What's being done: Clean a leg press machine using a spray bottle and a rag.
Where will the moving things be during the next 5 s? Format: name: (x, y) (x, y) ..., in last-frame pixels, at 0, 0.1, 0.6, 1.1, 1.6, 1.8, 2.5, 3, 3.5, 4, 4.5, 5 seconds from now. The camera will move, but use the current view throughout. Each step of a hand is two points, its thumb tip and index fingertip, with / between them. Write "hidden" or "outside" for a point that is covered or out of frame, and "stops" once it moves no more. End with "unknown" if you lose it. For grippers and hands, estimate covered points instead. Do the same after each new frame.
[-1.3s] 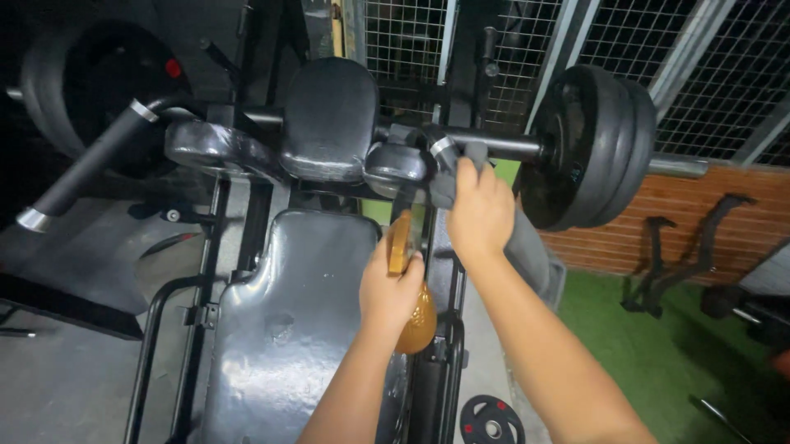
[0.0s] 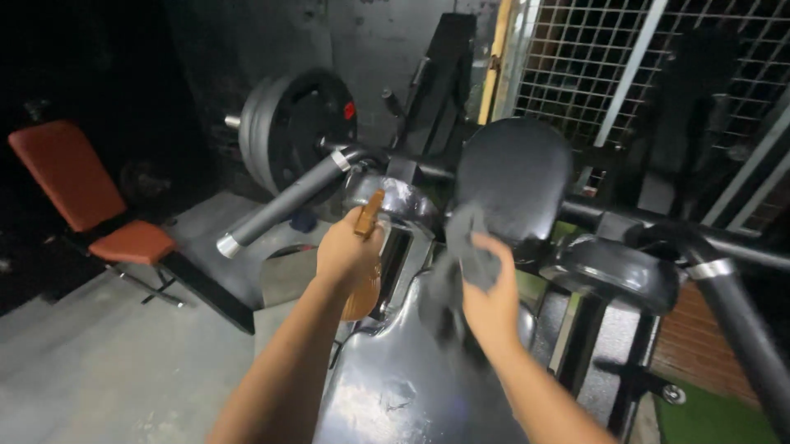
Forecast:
amber spray bottle: (362, 265) (354, 261) (289, 269) (296, 272) (300, 271) (300, 273) (297, 273) (296, 273) (297, 278) (291, 285) (289, 289) (224, 359)
gray rag: (459, 271) (434, 229) (403, 213) (399, 219) (394, 208) (407, 218) (466, 260) (388, 191) (426, 222) (372, 188) (370, 193) (329, 208)
left hand: (379, 226)/(372, 214) (372, 226)/(365, 208) (301, 240)/(265, 195) (304, 248)/(274, 197) (313, 254)/(279, 201) (312, 254)/(278, 200) (308, 258)/(276, 201) (306, 255)/(274, 202) (307, 261)/(273, 206) (303, 264)/(271, 211) (295, 266)/(272, 215) (235, 329)/(208, 278)
right hand: (464, 269)/(475, 241) (433, 223)/(448, 191) (413, 229)/(377, 219) (333, 221)/(339, 201) (369, 226)/(353, 207) (353, 229)/(343, 206) (425, 254)/(412, 244) (407, 173)/(413, 134) (454, 200)/(458, 179) (337, 164)/(341, 131) (322, 188)/(330, 153) (292, 185)/(305, 167)

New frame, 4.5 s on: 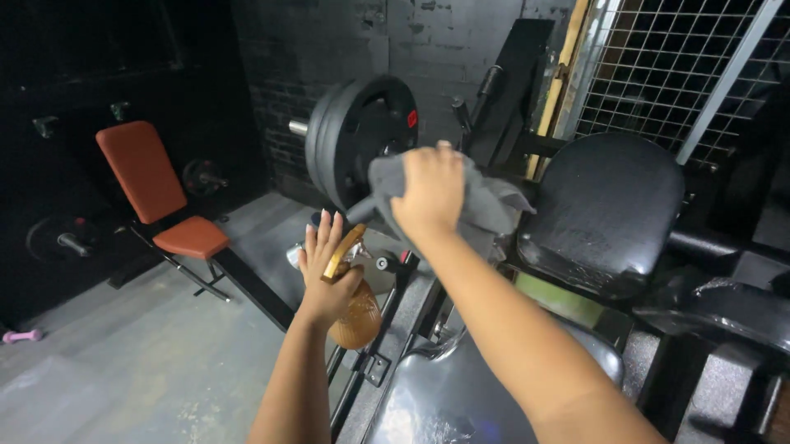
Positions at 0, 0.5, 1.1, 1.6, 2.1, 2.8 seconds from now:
amber spray bottle: (353, 297) (288, 371) (274, 398) (275, 398) (311, 350) (314, 331)
gray rag: (451, 200) (403, 214) (306, 274) (303, 269) (373, 213) (324, 250)
left hand: (359, 272)/(340, 218) (299, 338)/(277, 282) (275, 362)/(238, 308) (277, 358)/(239, 305) (315, 313)/(283, 263) (304, 298)/(308, 269)
right hand: (397, 191)/(411, 154) (365, 187)/(380, 168) (300, 240)/(292, 237) (301, 260)/(282, 249) (376, 179)/(368, 170) (323, 246)/(308, 247)

